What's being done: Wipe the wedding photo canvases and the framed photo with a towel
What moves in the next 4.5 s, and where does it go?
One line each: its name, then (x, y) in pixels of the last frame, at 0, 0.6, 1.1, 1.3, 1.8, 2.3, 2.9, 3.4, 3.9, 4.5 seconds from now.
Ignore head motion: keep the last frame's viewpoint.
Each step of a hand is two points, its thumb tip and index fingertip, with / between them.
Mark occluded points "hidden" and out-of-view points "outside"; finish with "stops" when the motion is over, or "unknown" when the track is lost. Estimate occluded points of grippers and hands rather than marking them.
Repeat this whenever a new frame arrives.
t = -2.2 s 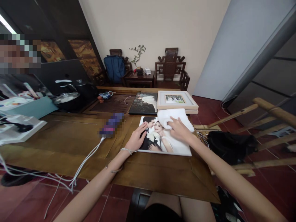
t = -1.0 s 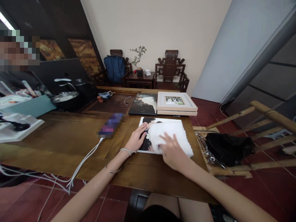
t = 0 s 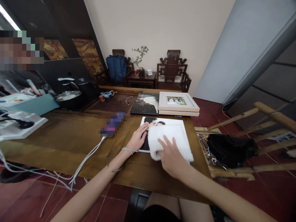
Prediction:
white folded towel: (170, 142) (169, 125) (165, 152) (174, 139) (156, 119) (184, 132) (181, 126) (186, 147) (180, 127) (186, 155)
left hand: (147, 132)/(151, 125) (147, 131)/(151, 125) (144, 128)/(146, 121) (149, 133)/(150, 125) stops
right hand: (162, 157)/(157, 154) (162, 136)/(156, 130) (161, 171)/(156, 170) (171, 154)/(164, 150) (154, 125)/(150, 124) (187, 147)/(179, 145) (183, 135)/(176, 133) (189, 167)/(180, 166) (182, 138)/(175, 135) (190, 177)/(182, 177)

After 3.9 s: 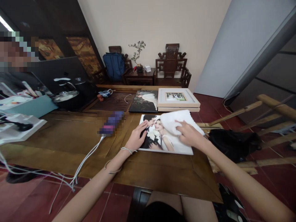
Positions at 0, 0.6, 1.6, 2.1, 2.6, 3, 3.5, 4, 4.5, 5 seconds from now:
white folded towel: (180, 123) (187, 152) (183, 158) (170, 118) (173, 156) (167, 119) (171, 158) (161, 126) (175, 131) (157, 117)
left hand: (147, 131)/(151, 124) (147, 131)/(151, 124) (147, 131)/(151, 124) (147, 131)/(150, 124) (147, 131)/(151, 124) (146, 130)/(150, 124) (146, 130)/(151, 124) (140, 125)/(143, 117) (147, 130)/(151, 123) (147, 131)/(152, 127)
right hand: (183, 135)/(175, 132) (191, 175)/(183, 175) (178, 179)/(173, 178) (165, 127)/(160, 125) (165, 176)/(160, 173) (162, 127)/(157, 125) (163, 179)/(159, 176) (154, 139)/(150, 134) (174, 145)/(166, 142) (159, 125)/(153, 124)

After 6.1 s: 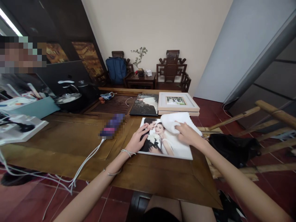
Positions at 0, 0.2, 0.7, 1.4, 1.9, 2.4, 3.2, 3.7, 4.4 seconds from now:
white folded towel: (179, 123) (179, 122) (183, 153) (182, 133) (182, 143) (182, 129) (179, 122) (186, 163) (178, 129)
right hand: (182, 134)/(174, 132) (182, 133)/(174, 131) (193, 175)/(180, 174) (185, 147)/(176, 145) (188, 161)/(177, 159) (184, 142)/(176, 138) (181, 132)/(173, 129) (192, 191)/(182, 191) (180, 141)/(172, 138)

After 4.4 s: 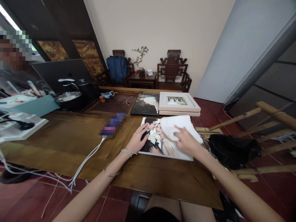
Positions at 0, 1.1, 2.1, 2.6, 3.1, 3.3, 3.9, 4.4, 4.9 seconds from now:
white folded towel: (179, 129) (172, 145) (171, 161) (161, 129) (174, 136) (166, 121) (180, 122) (188, 164) (180, 119)
left hand: (149, 134)/(151, 126) (147, 133)/(150, 126) (146, 133)/(151, 125) (143, 129)/(145, 120) (148, 133)/(151, 125) stops
right hand: (181, 141)/(173, 138) (169, 163)/(163, 162) (162, 181)/(159, 180) (155, 143)/(150, 139) (176, 151)/(167, 149) (162, 128)/(156, 128) (181, 131)/(174, 130) (196, 192)/(184, 193) (185, 126)/(178, 127)

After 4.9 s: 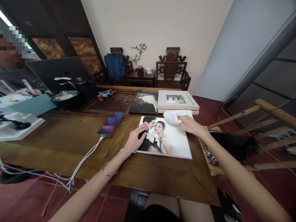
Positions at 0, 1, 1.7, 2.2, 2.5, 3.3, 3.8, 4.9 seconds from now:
white folded towel: (179, 118) (175, 120) (171, 138) (171, 131) (171, 158) (169, 147) (168, 125) (155, 119)
right hand: (183, 125)/(177, 125) (176, 130)/(168, 128) (170, 155)/(161, 153) (169, 144)/(162, 141) (169, 179)/(160, 177) (166, 164)/(158, 162) (162, 136)/(155, 132) (153, 125)/(148, 125)

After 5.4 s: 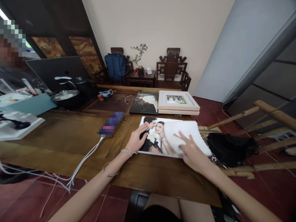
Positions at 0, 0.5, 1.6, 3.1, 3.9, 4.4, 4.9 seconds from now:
white folded towel: (185, 137) (182, 131) (179, 124) (180, 153) (172, 134) (174, 137) (158, 140)
right hand: (187, 154)/(178, 153) (184, 143)/(175, 142) (181, 134)/(174, 134) (181, 175)/(171, 173) (169, 147)/(162, 144) (173, 152)/(165, 149) (157, 159)/(152, 160)

